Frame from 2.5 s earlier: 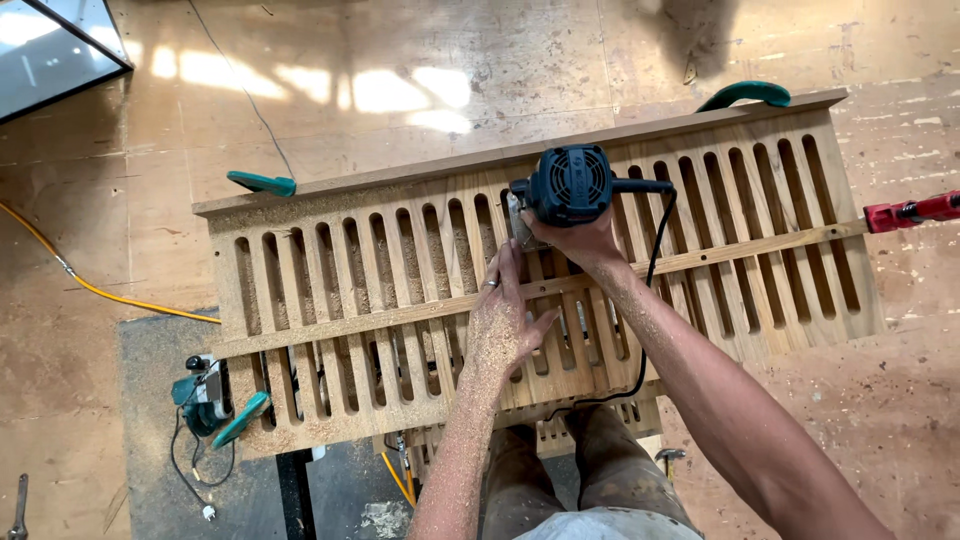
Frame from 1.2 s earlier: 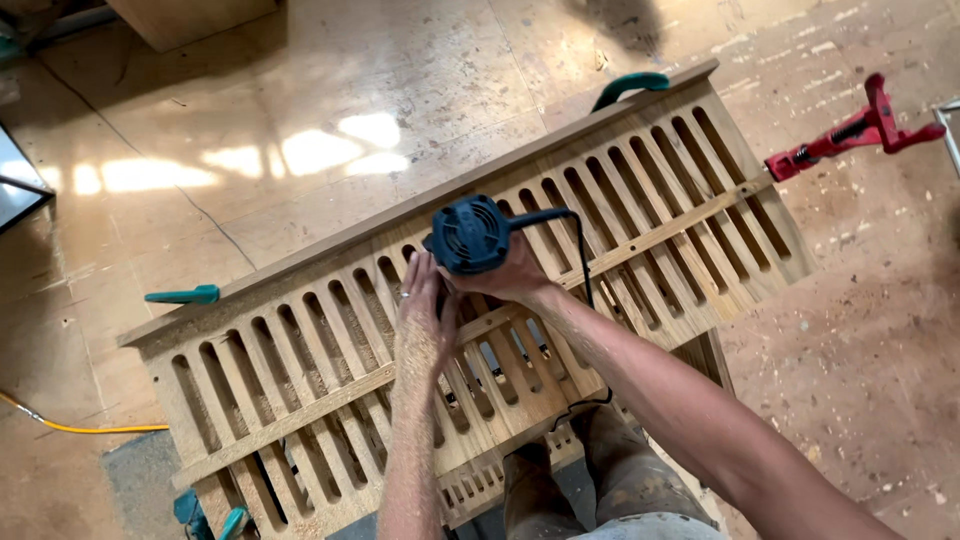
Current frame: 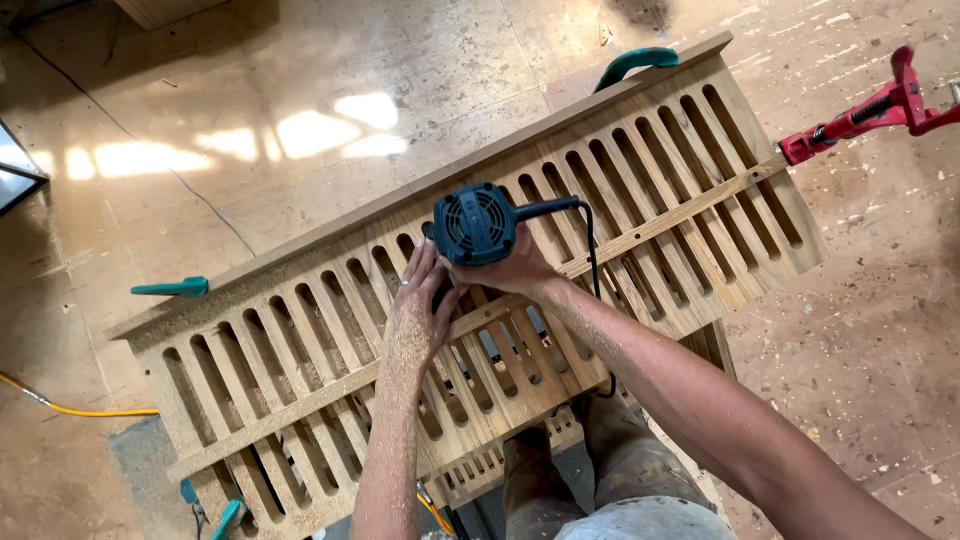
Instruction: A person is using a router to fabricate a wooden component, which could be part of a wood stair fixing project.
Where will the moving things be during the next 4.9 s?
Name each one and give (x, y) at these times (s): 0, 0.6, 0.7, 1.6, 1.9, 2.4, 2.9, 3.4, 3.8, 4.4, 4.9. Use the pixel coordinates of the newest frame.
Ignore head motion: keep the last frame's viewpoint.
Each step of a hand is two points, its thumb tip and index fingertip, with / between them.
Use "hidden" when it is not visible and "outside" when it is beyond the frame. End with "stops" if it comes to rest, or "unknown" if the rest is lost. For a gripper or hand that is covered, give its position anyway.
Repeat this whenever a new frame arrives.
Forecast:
blue corded trim router: (473, 229) (450, 181) (447, 178) (455, 129) (473, 144) (468, 157) (491, 191) (510, 213) (515, 206) (506, 182) (496, 173)
left hand: (467, 287)/(456, 254) (459, 275)/(435, 236) (459, 274)/(436, 237) (466, 246)/(433, 208) (488, 257)/(454, 222) (490, 262)/(459, 232) (495, 275)/(465, 241) (495, 278)/(467, 240) (494, 272)/(462, 236) (480, 253)/(453, 221) (473, 242)/(445, 208)
right hand: (441, 268)/(452, 224) (428, 224)/(434, 187) (425, 215)/(431, 187) (414, 162)/(422, 127) (446, 175)/(449, 148) (446, 188)/(447, 170) (461, 231)/(484, 180) (474, 250)/(488, 207) (472, 254)/(478, 216) (455, 238)/(459, 201) (445, 225)/(450, 188)

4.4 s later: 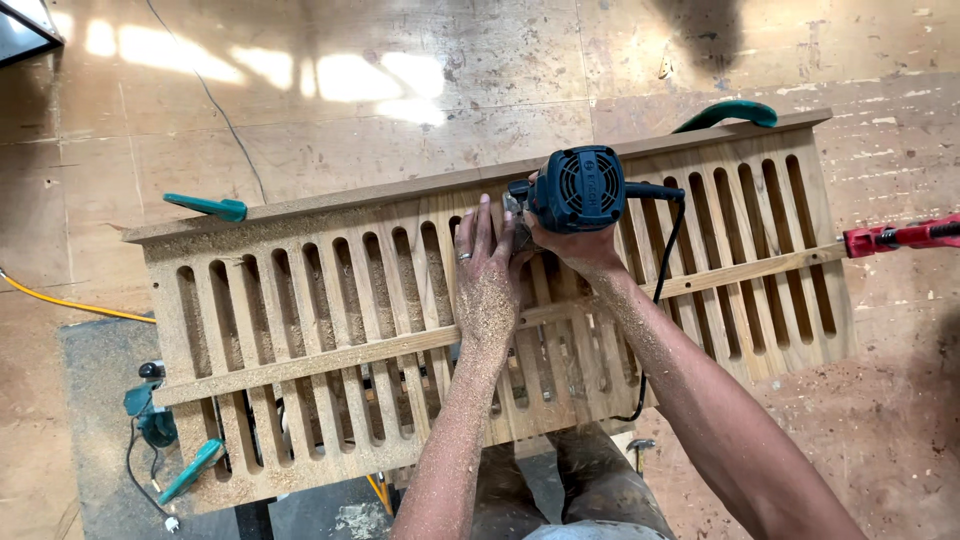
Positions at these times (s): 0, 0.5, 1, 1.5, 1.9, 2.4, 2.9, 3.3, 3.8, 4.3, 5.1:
blue corded trim router: (573, 193) (566, 181) (559, 176) (567, 214) (571, 235) (559, 197) (561, 205) (568, 238) (569, 222) (573, 242) (575, 247)
left hand: (528, 257)/(510, 217) (524, 243)/(506, 202) (527, 239)/(517, 204) (531, 272)/(522, 238) (538, 295)/(528, 259) (566, 336)/(577, 302) (560, 322)/(554, 304) (549, 331)/(527, 267) (552, 330)/(527, 253) (548, 326)/(532, 279) (552, 326)/(525, 254)
right hand: (504, 234)/(516, 198) (499, 218)/(513, 182) (521, 210)/(545, 169) (525, 245)/(549, 191) (531, 259)/(555, 207) (521, 229)/(550, 181) (523, 233)/(551, 186) (527, 265)/(562, 213) (526, 248)/(556, 195) (537, 270)/(555, 225) (532, 270)/(548, 233)

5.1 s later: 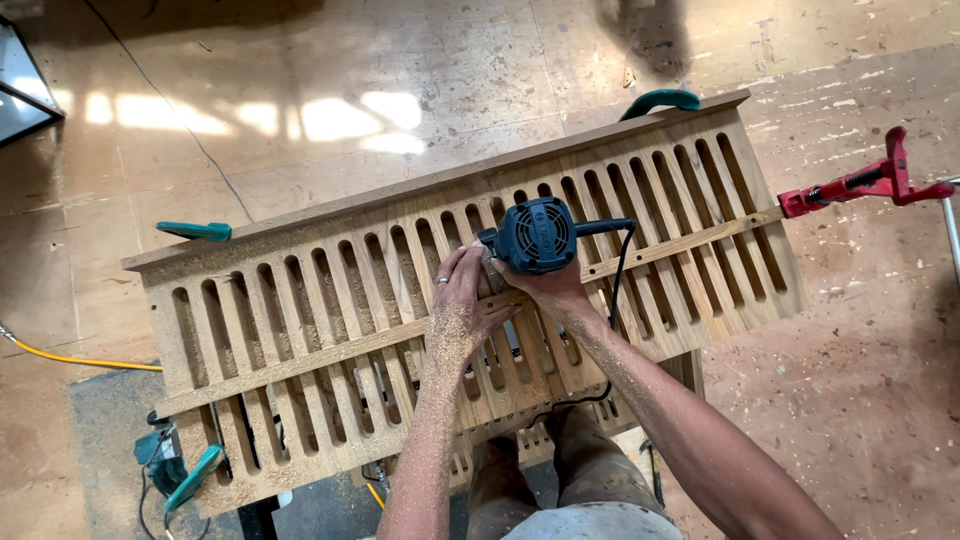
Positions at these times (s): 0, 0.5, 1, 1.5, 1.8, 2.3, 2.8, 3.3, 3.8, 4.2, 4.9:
blue corded trim router: (533, 239) (535, 246) (507, 180) (507, 185) (512, 204) (519, 226) (528, 239) (529, 234) (528, 239) (523, 204) (516, 179)
left hand: (520, 313)/(486, 249) (522, 313)/(484, 250) (521, 310)/(474, 240) (478, 257)/(463, 218) (481, 260)/(475, 228) (478, 265)/(479, 230) (483, 271)/(473, 226) (502, 284)/(488, 226) (498, 280)/(478, 245) (485, 247)/(474, 219) (482, 224)/(470, 197)
right hand: (498, 265)/(510, 231) (487, 258)/(504, 236) (463, 206)/(515, 166) (477, 215)/(513, 169) (483, 236)/(513, 188) (484, 256)/(512, 208) (486, 267)/(510, 226) (495, 269)/(508, 223) (486, 253)/(539, 210) (480, 226)/(517, 181) (479, 196)/(509, 163)

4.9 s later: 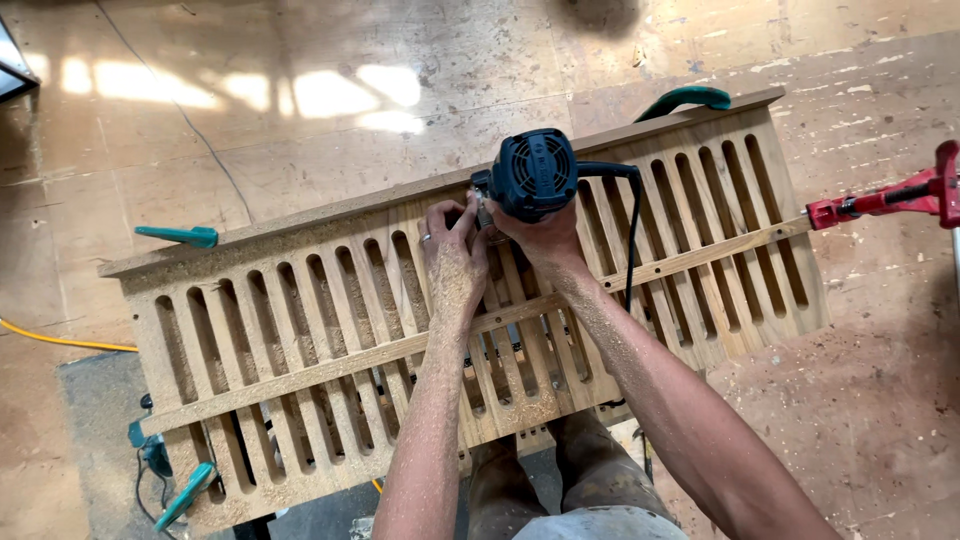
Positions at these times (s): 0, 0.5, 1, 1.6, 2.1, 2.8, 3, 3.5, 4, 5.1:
blue corded trim router: (530, 179) (528, 198) (541, 248) (550, 245) (530, 182) (525, 194) (537, 230) (552, 250) (553, 218) (524, 173)
left hand: (491, 227)/(479, 197) (492, 245)/(475, 214) (503, 290)/(489, 257) (507, 285)/(502, 265) (499, 246)/(483, 208) (458, 258)/(467, 232) (532, 310)/(468, 223) (532, 326)/(483, 231) (550, 324)/(490, 218) (502, 249)/(479, 201)
right hand: (489, 198)/(522, 160) (478, 215)/(516, 181) (501, 270)/(522, 231) (507, 269)/(536, 221) (485, 205)/(525, 157) (478, 219)/(528, 171) (492, 253)/(544, 205) (515, 273)/(526, 240) (505, 246)/(533, 201) (463, 201)/(519, 152)

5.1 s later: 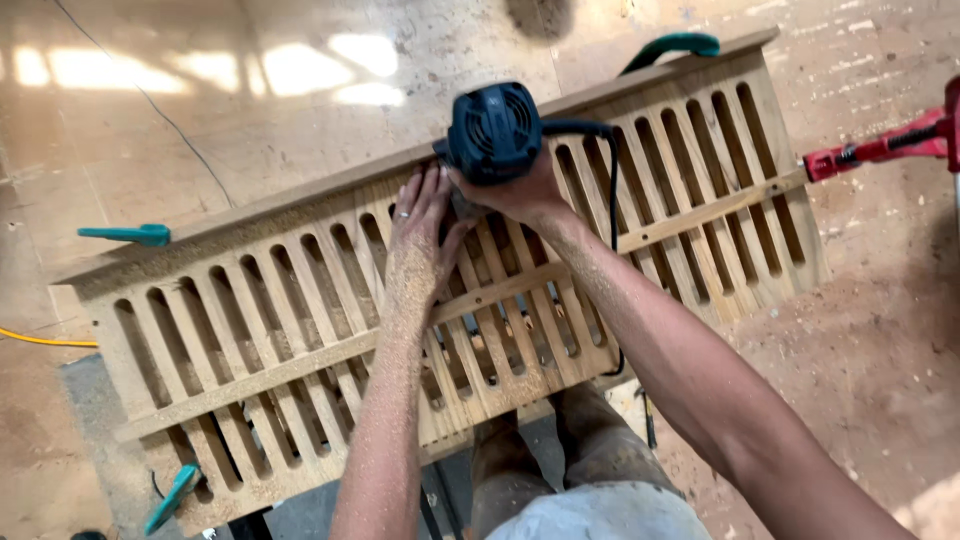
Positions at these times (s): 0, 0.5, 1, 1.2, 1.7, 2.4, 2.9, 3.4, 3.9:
blue corded trim router: (494, 139) (473, 135) (472, 126) (469, 123) (459, 82) (497, 107) (508, 126) (536, 189) (548, 184)
left hand: (475, 223)/(447, 173) (470, 216)/(444, 172) (474, 217)/(446, 172) (473, 214)/(446, 173) (475, 203)/(451, 168) (512, 223)/(478, 191) (517, 238)/(482, 205) (513, 253)/(482, 210) (513, 249)/(485, 210)
right hand: (430, 174)/(489, 116) (439, 153)/(456, 119) (434, 138)/(452, 102) (432, 129)/(459, 86) (427, 105)/(432, 85) (469, 141)/(477, 128) (471, 170)/(489, 135) (486, 223)/(518, 170) (482, 225)/(505, 173)

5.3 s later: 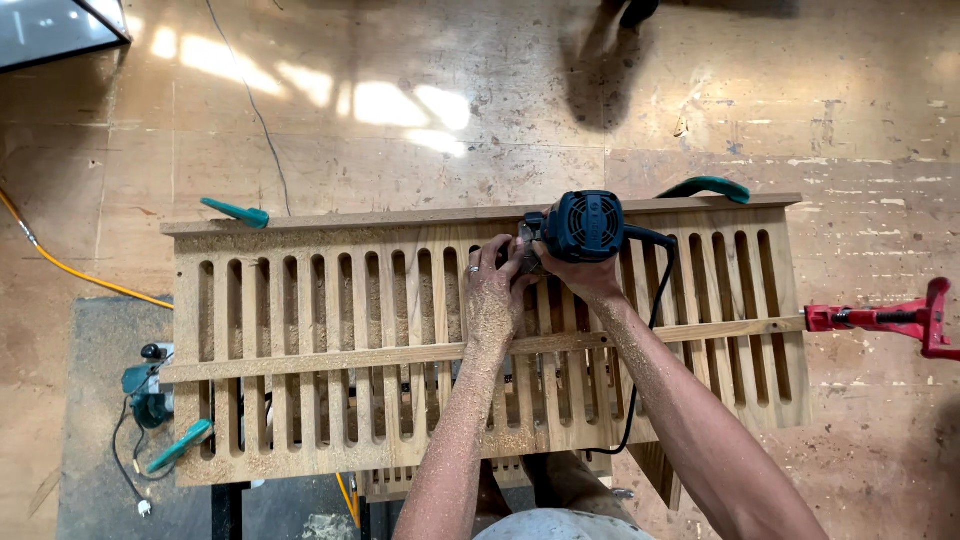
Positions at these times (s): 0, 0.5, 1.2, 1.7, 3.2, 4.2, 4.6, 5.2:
blue corded trim router: (581, 229) (584, 219) (579, 274) (574, 242) (574, 266) (578, 281) (576, 289) (571, 262)
left hand: (534, 277)/(523, 244) (543, 274)/(531, 241) (539, 313)/(533, 286) (589, 345)/(586, 334) (556, 350)/(538, 299) (542, 345)/(530, 319) (540, 354)/(525, 296) (542, 355)/(518, 295)
right hand: (508, 243)/(539, 206) (531, 246)/(568, 204) (540, 287)/(576, 248) (535, 261)/(574, 226) (537, 283)/(572, 244) (541, 299)/(570, 259) (531, 305)/(555, 272) (526, 272)/(575, 236)

